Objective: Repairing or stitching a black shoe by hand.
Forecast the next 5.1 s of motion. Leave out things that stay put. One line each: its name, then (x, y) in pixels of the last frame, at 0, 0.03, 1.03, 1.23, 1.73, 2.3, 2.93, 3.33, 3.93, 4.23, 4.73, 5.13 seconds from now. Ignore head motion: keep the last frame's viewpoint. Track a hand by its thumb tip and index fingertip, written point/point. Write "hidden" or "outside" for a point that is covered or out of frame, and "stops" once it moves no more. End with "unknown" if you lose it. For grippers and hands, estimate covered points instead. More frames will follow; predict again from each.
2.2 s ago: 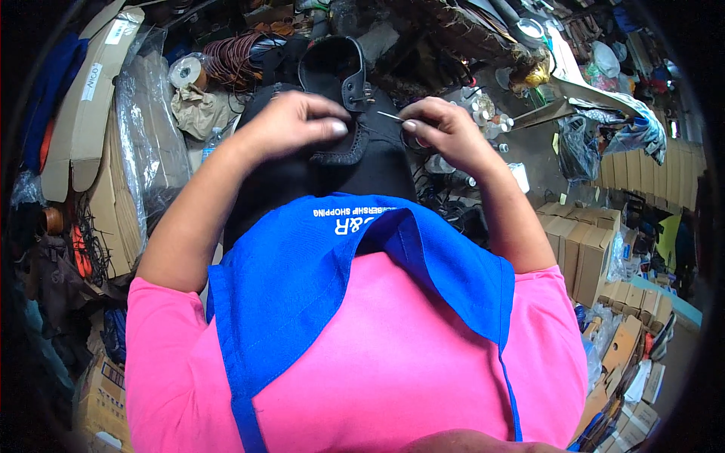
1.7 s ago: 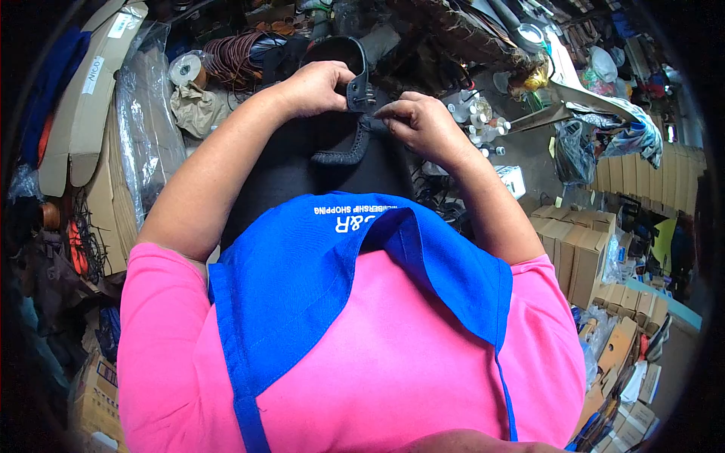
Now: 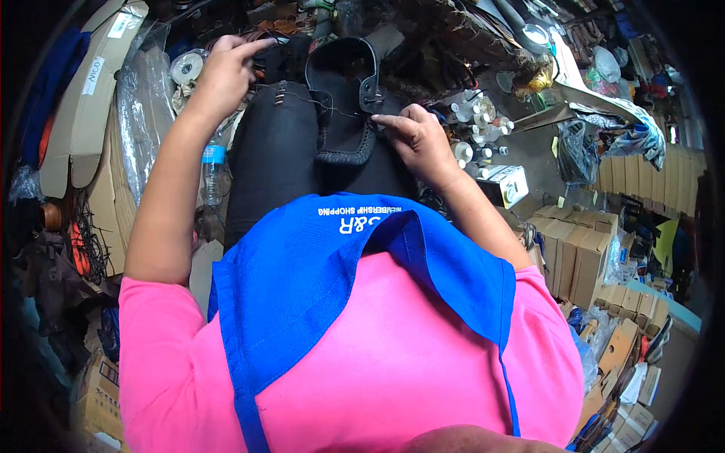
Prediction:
metal sewing needle: (372, 118) (371, 118) (371, 114) (370, 114) (371, 113) hidden hidden hidden hidden (228, 128) hidden hidden
metal sewing needle: (279, 41) (272, 43) (349, 111) (352, 111) (352, 113) (369, 113) (389, 113) (392, 113) (438, 111) (458, 111) (419, 106) (383, 102)
dark stitching thread: (312, 102) (311, 102) (375, 123) (375, 123) (374, 122) (377, 125) (382, 128) (377, 121) (358, 120) (361, 114) (365, 112) (376, 116)
left hand: (251, 67)/(276, 49) (246, 71)/(269, 53) (325, 117)/(341, 108) (331, 118)/(344, 111) (339, 118)/(342, 108) (350, 118)/(354, 107) (340, 121)/(351, 115) (340, 123)/(350, 117) (313, 130)/(327, 124) (221, 133)/(224, 131) (191, 101)/(196, 106) (339, 110)/(345, 77)
right hand: (389, 135)/(376, 120) (389, 138)/(375, 120) (392, 121)/(375, 112) (391, 122)/(375, 112) (384, 123)/(373, 111) (372, 122)/(374, 116) (401, 133)/(404, 133) (412, 92)/(415, 82) (393, 126)/(383, 120) (465, 117)/(463, 114) (505, 86)/(496, 93) (398, 109)/(392, 100)

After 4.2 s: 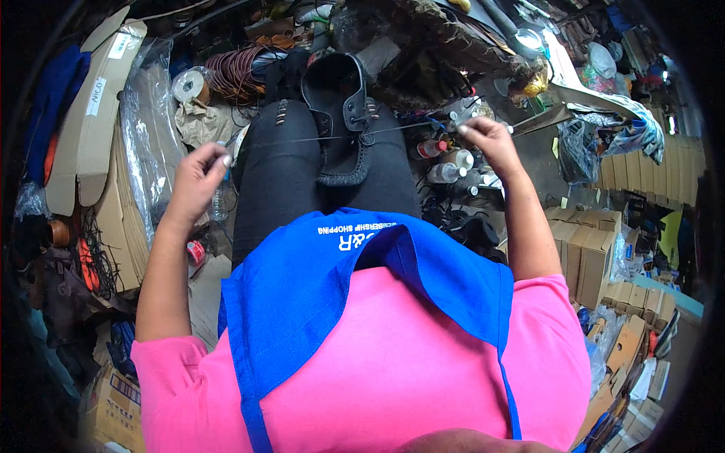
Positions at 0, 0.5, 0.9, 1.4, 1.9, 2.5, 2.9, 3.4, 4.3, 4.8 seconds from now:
metal sewing needle: (231, 152) hidden hidden hidden hidden hidden hidden (259, 115) hidden hidden
metal sewing needle: (455, 125) (417, 122) (381, 121) (371, 131) (367, 133) (379, 130) (387, 128) (396, 126) hidden hidden
dark stitching thread: (360, 134) (363, 133) (375, 134) (372, 138) (349, 145) (344, 145) (352, 138) (333, 127) (378, 145) (376, 147)
left hand: (225, 157)/(228, 154) (194, 126)/(199, 131) (338, 131)/(343, 97) (352, 133)/(360, 116) (345, 138)/(360, 128) (344, 130)/(348, 119) (332, 117)/(339, 86) (256, 121)/(243, 111) (364, 110)/(351, 100) (358, 137)/(356, 121)
right hand: (463, 130)/(461, 127) (500, 96)/(492, 104) (396, 127)/(389, 118) (383, 135)/(378, 127) (387, 141)/(375, 132) (377, 137)/(375, 135) (380, 141)/(375, 132) (398, 130)/(400, 128) (393, 162)/(404, 160) (372, 148)/(380, 144)

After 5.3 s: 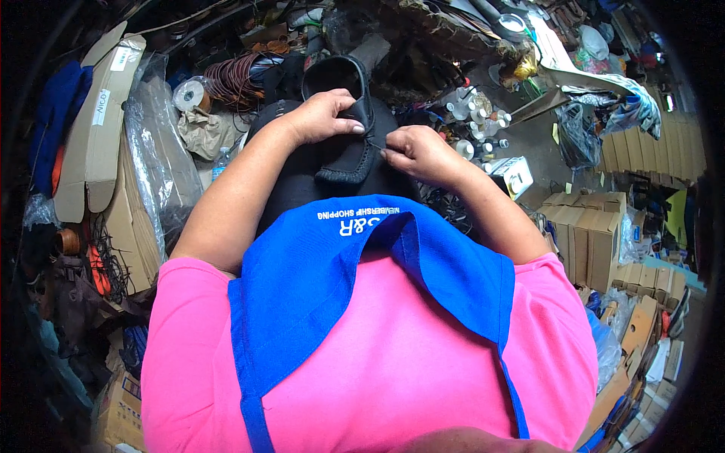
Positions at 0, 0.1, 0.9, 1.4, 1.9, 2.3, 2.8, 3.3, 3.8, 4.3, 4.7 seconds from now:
metal sewing needle: (377, 146) (381, 148) (375, 128) (373, 120) (381, 121) (376, 123) (374, 120) (386, 123) (387, 124) (391, 124) (382, 125)
dark stitching thread: (373, 142) (372, 142) (375, 139) (375, 135) (379, 138) (377, 136) (380, 136) (387, 137) (388, 137) (367, 133) (382, 136)
left hand: (358, 133)/(357, 120) (358, 131)/(355, 119) (351, 131)/(349, 124) (346, 133)/(355, 118) (361, 127)/(359, 123) (355, 129)/(354, 124) (354, 131)/(363, 121) (365, 123)/(364, 121) (367, 124)/(364, 123) (365, 127)/(375, 119) (360, 128)/(366, 120)
right hand: (385, 157)/(401, 153) (395, 161)/(413, 157) (394, 133)/(384, 125) (395, 126)/(386, 122) (399, 124)/(389, 118) (393, 123)/(384, 117) (391, 127)/(382, 120) (403, 129)/(394, 122) (397, 124)/(390, 121) (397, 127)/(392, 124) (391, 127)/(386, 123)

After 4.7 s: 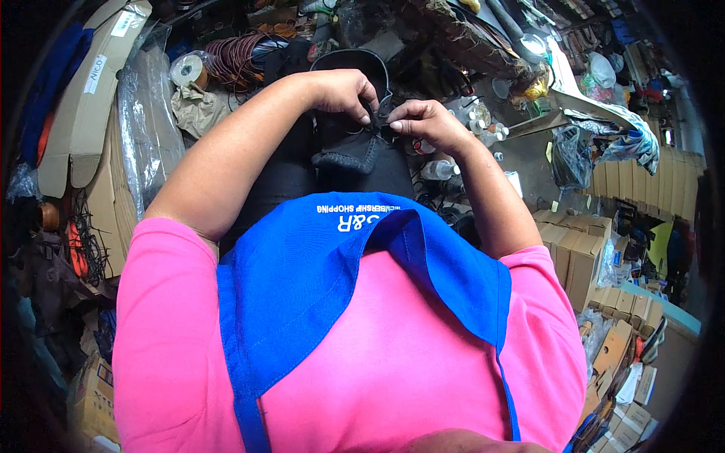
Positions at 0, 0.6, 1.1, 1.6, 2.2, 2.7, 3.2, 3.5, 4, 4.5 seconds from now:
metal sewing needle: (385, 125) (371, 115) (377, 119) stops
dark stitching thread: (383, 136) (372, 132) (312, 130) (377, 135) stops
left hand: (362, 125)/(368, 117) (309, 83)/(321, 65) (279, 126)/(292, 113) (334, 131)/(345, 122) (332, 131)/(344, 123) (339, 149)/(345, 137) (335, 142)/(345, 132) (336, 141)/(349, 131) (343, 141)/(348, 130) (340, 133)/(351, 127)
right hand: (393, 128)/(388, 123) (391, 129)/(380, 121) (403, 122)/(366, 100) (394, 124)/(389, 100) (392, 123)/(383, 120) stops

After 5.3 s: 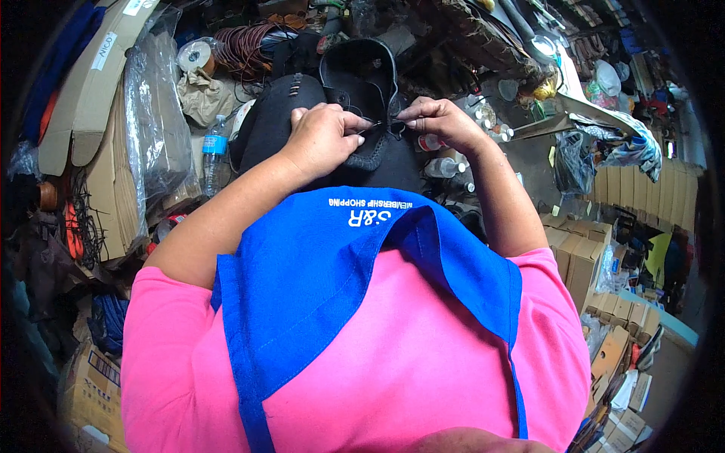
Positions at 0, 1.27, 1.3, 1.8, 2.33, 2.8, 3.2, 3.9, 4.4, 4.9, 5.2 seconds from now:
left hand: (357, 142)/(364, 129) (354, 128)/(365, 120) (354, 128)/(364, 120) (350, 117)/(362, 116) (344, 121)/(360, 115) (346, 123)/(360, 117) (347, 121)/(362, 116) (351, 124)/(362, 122) (344, 115)/(358, 113) (345, 122)/(359, 116) (351, 118)/(365, 113)
right hand: (409, 129)/(395, 119) (408, 123)/(396, 118) (408, 123)/(396, 117) (410, 124)/(393, 114) (416, 117)/(397, 94) (416, 125)/(407, 108) (412, 123)/(406, 107) (412, 125)/(408, 107) (411, 125)/(402, 114) stops

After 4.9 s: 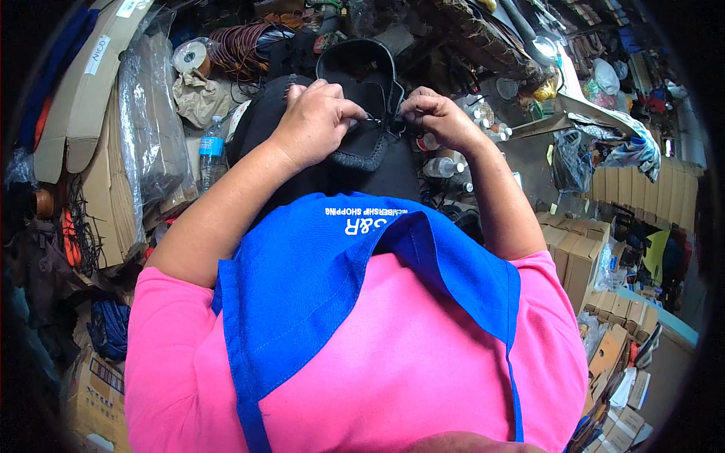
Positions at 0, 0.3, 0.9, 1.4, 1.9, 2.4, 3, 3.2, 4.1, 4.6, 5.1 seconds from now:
metal sewing needle: (373, 120) (375, 119) (368, 119) (371, 121) (369, 119) (368, 122) (367, 120) (358, 115) (371, 121) (373, 117) (366, 126)
left hand: (344, 123)/(358, 117) (349, 119)/(365, 114) (342, 121)/(357, 117) (348, 129)/(356, 119) (353, 126)/(359, 118) (350, 131)/(355, 123) (347, 126)/(354, 122) (335, 123)/(343, 116) (346, 128)/(355, 122) (352, 118)/(363, 113) (349, 135)/(353, 126)

